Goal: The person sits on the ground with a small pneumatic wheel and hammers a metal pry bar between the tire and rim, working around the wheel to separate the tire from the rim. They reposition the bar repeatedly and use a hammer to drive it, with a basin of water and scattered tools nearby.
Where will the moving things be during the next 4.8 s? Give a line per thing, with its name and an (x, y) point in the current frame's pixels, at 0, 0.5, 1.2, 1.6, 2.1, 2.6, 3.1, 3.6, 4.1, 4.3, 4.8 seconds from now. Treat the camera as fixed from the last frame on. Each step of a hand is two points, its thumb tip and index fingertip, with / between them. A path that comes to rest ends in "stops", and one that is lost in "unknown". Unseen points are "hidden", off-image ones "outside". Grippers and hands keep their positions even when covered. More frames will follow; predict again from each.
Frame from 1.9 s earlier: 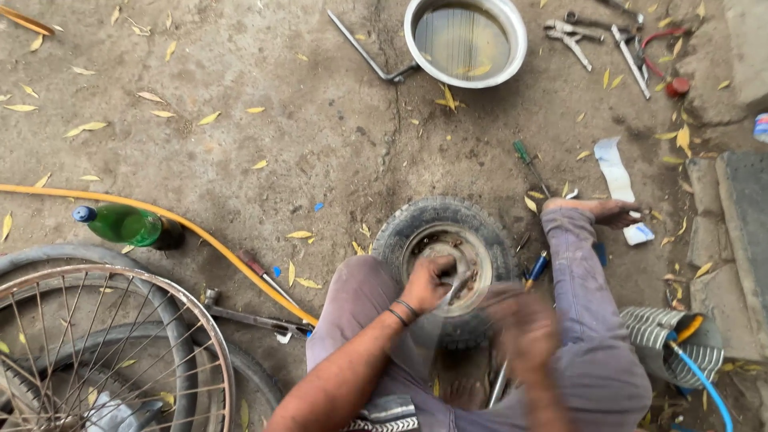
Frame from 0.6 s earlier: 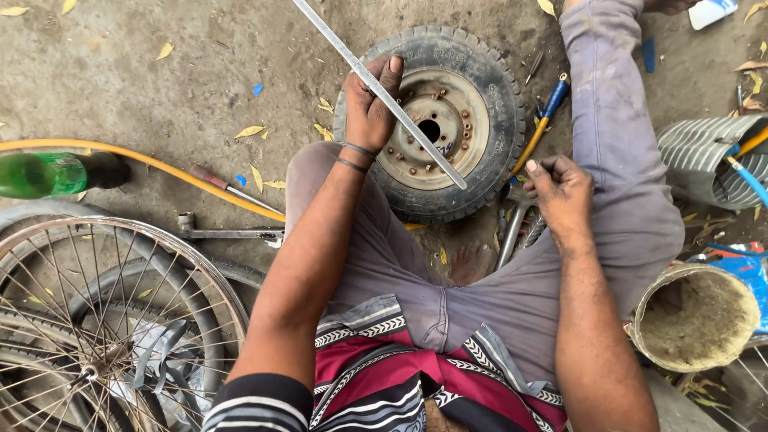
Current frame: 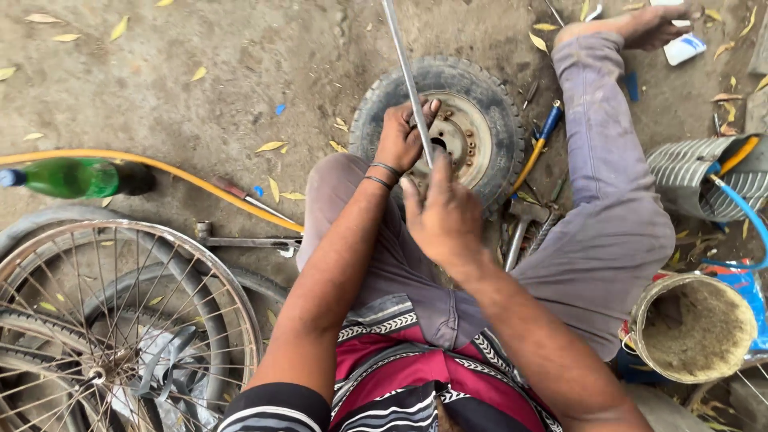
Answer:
T-handle socket wrench: (412, 90) (396, 128) (428, 101) (414, 136) (413, 112) (411, 130) (397, 98) (395, 132) (401, 118) (408, 133) (364, 137)
left hand: (435, 105)/(420, 122) (407, 42)/(396, 25) (427, 16)/(386, 46) (408, 59)/(377, 76) (400, 49)/(372, 73) (386, 47)/(366, 64) (373, 139)/(350, 143) (398, 159)/(372, 135) (391, 93)/(373, 102) (419, 169)/(372, 136) (398, 61)/(374, 46)
right hand: (416, 182)/(441, 146) (384, 181)/(418, 156) (445, 151)/(466, 143) (430, 175)/(452, 181) (455, 160)/(474, 139) (427, 175)/(454, 164) (441, 45)/(454, 29) (387, 108)/(381, 72) (409, 119)/(413, 92) (378, 90)/(383, 38) (397, 157)/(397, 133)

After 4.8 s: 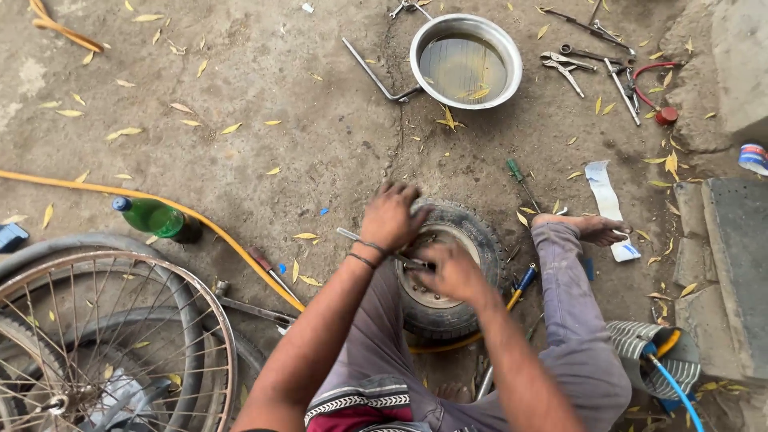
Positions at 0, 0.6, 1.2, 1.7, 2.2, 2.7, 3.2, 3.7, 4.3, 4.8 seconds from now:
T-handle socket wrench: (394, 253) (419, 248) (433, 258) (420, 239) (448, 267) (427, 241) (450, 270) (432, 248) (421, 264) (446, 286)
left hand: (432, 211)/(417, 198) (466, 271)/(457, 250) (448, 258)/(442, 262) (440, 253)/(441, 255) (448, 263)/(448, 261) (446, 250)/(439, 256) (446, 270)/(445, 270) (444, 254)/(440, 258) (431, 249)/(437, 248) (450, 276)/(442, 276)
right hand: (413, 274)/(416, 257) (372, 189)/(386, 187) (459, 233)/(476, 249) (419, 308)/(442, 311) (366, 295)/(385, 273) (432, 299)/(449, 306) (419, 248)/(439, 213) (402, 343)/(429, 336) (357, 302)/(382, 274) (423, 246)/(459, 208)

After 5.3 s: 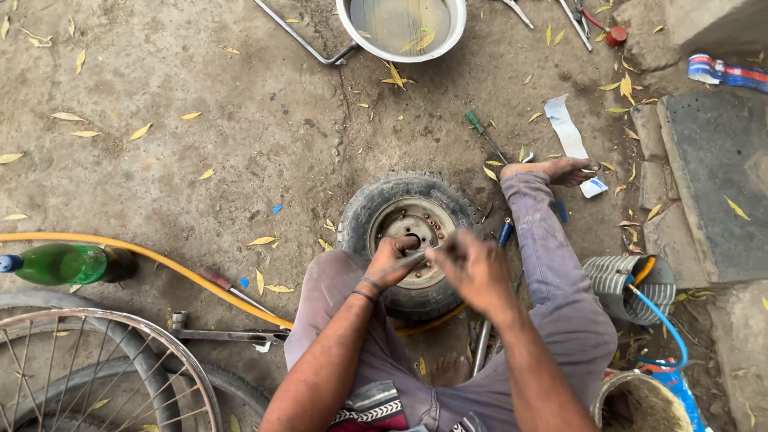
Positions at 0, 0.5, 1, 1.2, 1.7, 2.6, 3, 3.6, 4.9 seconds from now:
T-handle socket wrench: (414, 258) (410, 249) (392, 227) (428, 256) (440, 263) (428, 254) (336, 235) (362, 239) (571, 371)
left hand: (421, 251)/(417, 248) (417, 245)/(419, 227) (417, 233)/(420, 234) (427, 251)/(425, 245) (434, 252)/(423, 254) (428, 256)/(417, 248) (393, 226)/(387, 240) (382, 235)/(383, 254) (333, 314)/(343, 305)
right hand: (418, 262)/(439, 253) (368, 312)/(370, 275) (401, 292)/(415, 268) (415, 272)/(414, 254) (436, 272)/(437, 241) (488, 243)/(487, 232) (496, 303)/(492, 304) (449, 313)/(462, 297) (568, 383)/(568, 373)

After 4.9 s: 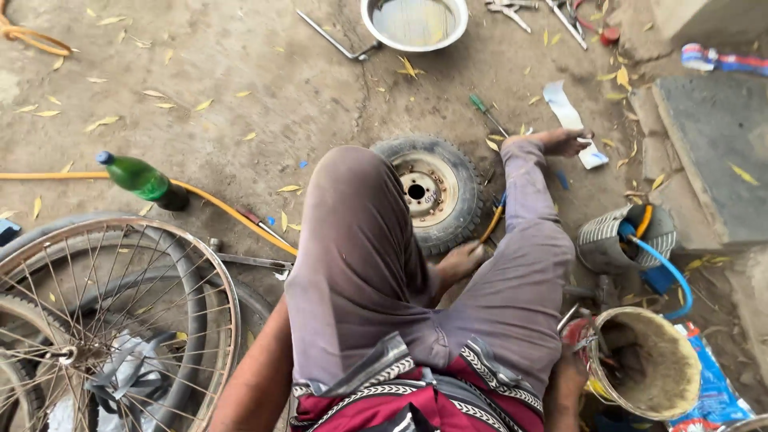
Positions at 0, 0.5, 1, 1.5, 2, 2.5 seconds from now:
small pneumatic wheel with metal rim: (422, 192) (422, 192) (422, 192) (419, 201) (433, 178) (426, 190)
left hand: (344, 241)/(353, 239) (278, 219)/(272, 216) (276, 245)/(252, 257) (378, 153)/(359, 157) (349, 136)/(346, 161) (381, 174)/(361, 145)
right hand: (571, 332)/(572, 327) (588, 309)/(587, 310) (600, 185)/(600, 193) (488, 200)/(477, 222) (514, 176)/(497, 177) (481, 185)/(504, 178)

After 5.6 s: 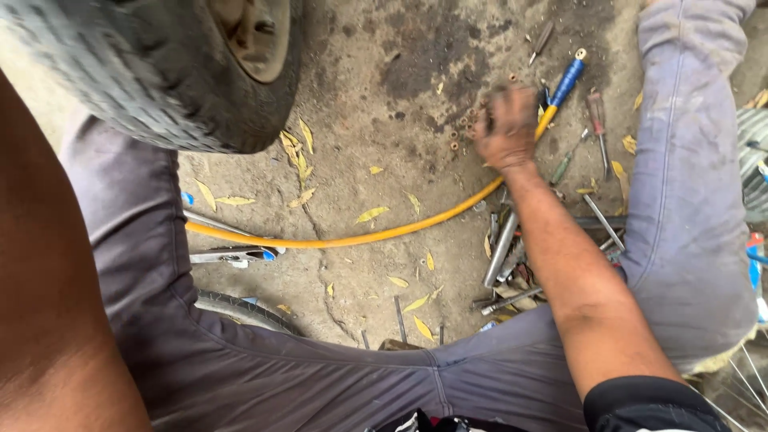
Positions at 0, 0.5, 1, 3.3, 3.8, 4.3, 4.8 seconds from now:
small pneumatic wheel with metal rim: hidden hidden (233, 74) hidden (348, 19) (348, 8) (350, 14)
right hand: (473, 103)/(484, 76) (439, 126)/(448, 104) (521, 46)/(534, 53) (483, 252)/(491, 255) (476, 274)/(482, 273) (508, 249)/(514, 251) (571, 281)/(581, 278)

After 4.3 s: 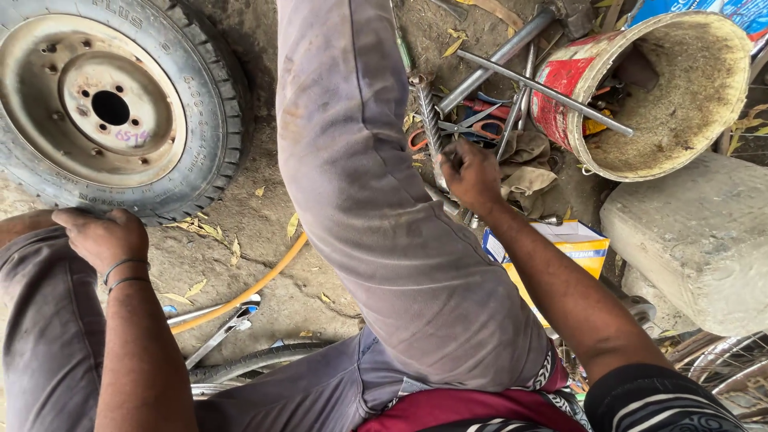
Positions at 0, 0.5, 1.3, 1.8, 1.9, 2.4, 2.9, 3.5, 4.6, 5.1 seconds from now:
small pneumatic wheel with metal rim: (102, 102) (106, 106) (97, 106) (76, 132) stops
heavy hammer with steel handle: (522, 42) (522, 42) (522, 42) (522, 42) (522, 42) hidden hidden (542, 123) (503, 132) (327, 94)
short metal pry bar: hidden hidden hidden hidden hidden (305, 121) (338, 149) (263, 164) (225, 83) (222, 80)
left hand: (107, 219)/(73, 209) (110, 222)/(71, 210) (125, 209)/(51, 203) (387, 167)/(385, 138) (426, 183)/(426, 156) (321, 122)/(316, 118) (364, 154)/(366, 152) (276, 152)/(265, 147) (239, 39)/(254, 65) (228, 31)/(243, 57)
right hand: (437, 155)/(445, 152) (512, 138)/(524, 127) (506, 135)/(532, 118) (501, 206)/(509, 207) (498, 205)/(506, 204) (489, 178)/(501, 165) (479, 164)/(491, 142) (522, 151)/(539, 113) (474, 117)/(477, 130) (319, 118)/(326, 101)

